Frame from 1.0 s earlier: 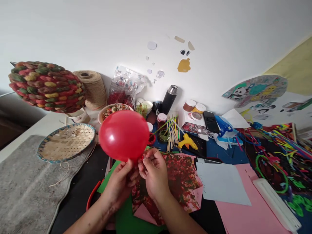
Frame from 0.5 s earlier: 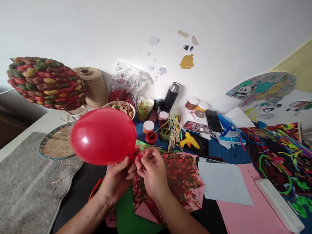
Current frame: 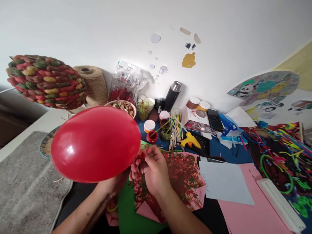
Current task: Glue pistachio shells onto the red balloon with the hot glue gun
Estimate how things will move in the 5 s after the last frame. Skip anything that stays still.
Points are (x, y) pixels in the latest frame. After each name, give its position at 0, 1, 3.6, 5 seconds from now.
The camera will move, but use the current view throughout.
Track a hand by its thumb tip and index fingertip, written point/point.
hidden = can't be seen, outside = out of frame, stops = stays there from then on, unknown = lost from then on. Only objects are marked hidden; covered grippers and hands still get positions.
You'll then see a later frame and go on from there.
red balloon: (96, 144) (90, 143) (163, 157) (155, 139)
left hand: (131, 158)/(130, 165) (135, 157)/(131, 163) (148, 170)/(146, 175) (143, 161)/(137, 163)
right hand: (144, 151)/(148, 154) (138, 158)/(136, 161) unknown

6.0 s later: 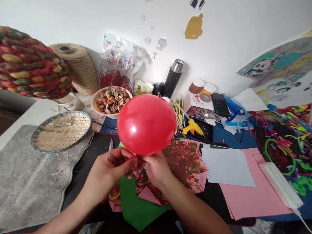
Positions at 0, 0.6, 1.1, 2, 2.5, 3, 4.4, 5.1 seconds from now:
red balloon: (147, 125) (141, 129) (134, 131) (136, 130) (137, 132) (143, 134) (141, 132) (139, 123)
left hand: (140, 159)/(136, 162) (136, 158)/(137, 165) (135, 158)/(138, 160) (134, 156)/(133, 160) (132, 158)/(131, 162) (135, 156)/(135, 156) unknown
right hand: (136, 153)/(139, 154) (138, 154)/(143, 155) (141, 155)/(141, 157) (128, 171)/(127, 155) (128, 173)/(124, 159) (127, 175)/(125, 161) (133, 171)/(125, 163) (139, 163)/(133, 155)

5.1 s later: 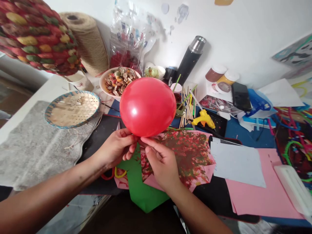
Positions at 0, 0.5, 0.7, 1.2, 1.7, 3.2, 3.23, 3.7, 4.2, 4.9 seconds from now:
red balloon: (148, 107) (142, 110) (141, 110) (139, 111) (149, 114) (128, 106) (123, 100) (90, 100) (112, 112) (76, 90)
left hand: (143, 140)/(134, 141) (149, 146)/(137, 153) (150, 146)/(140, 153) (150, 146)/(140, 152) (149, 145)/(137, 152) (138, 135)/(135, 132) (136, 133)/(133, 133) (135, 128)/(132, 133) unknown
right hand: (145, 148)/(139, 139) (148, 144)/(145, 146) (148, 144)/(147, 147) (146, 145)/(151, 147) (139, 144)/(141, 151) (140, 141)/(143, 152) (140, 142)/(144, 153) (142, 141)/(143, 140) (140, 135)/(142, 139) (145, 138)/(149, 152)

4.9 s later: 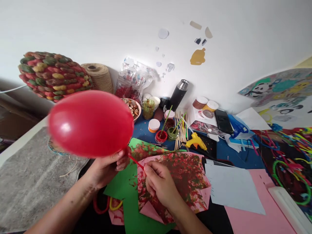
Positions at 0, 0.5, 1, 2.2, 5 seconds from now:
red balloon: (91, 124) (105, 127) (99, 131) (107, 142) (156, 150)
left hand: (125, 151)/(128, 156) (141, 148)/(139, 152) (148, 145)/(144, 150) (145, 151)/(142, 156) (134, 161)/(131, 151)
right hand: (144, 162)/(147, 177) (151, 156)/(150, 166) (150, 153)/(145, 153) (154, 151)/(150, 155) (142, 166)/(142, 171)

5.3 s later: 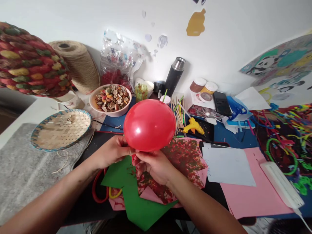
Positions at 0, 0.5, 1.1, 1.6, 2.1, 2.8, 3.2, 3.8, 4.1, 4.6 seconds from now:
red balloon: (149, 125) (158, 131) (141, 121) (136, 124) (132, 128) (121, 123) (131, 121) (131, 120) (138, 123) (135, 124)
left hand: (141, 155)/(139, 157) (140, 156)/(138, 155) (136, 150)/(137, 151) (136, 154)/(132, 157) (133, 162)/(135, 164) (132, 151)/(134, 151) (129, 154)/(131, 150) (131, 152)/(128, 152) (133, 155)/(131, 154) (135, 158)/(132, 158)
right hand: (134, 154)/(134, 156) (135, 151)/(137, 156) (142, 145)/(141, 151) (142, 146)/(140, 153) (136, 152)/(137, 154) (133, 155)/(129, 146) (128, 164)/(122, 153) (130, 164)/(124, 157) (135, 159)/(131, 153) (133, 157)/(138, 155)

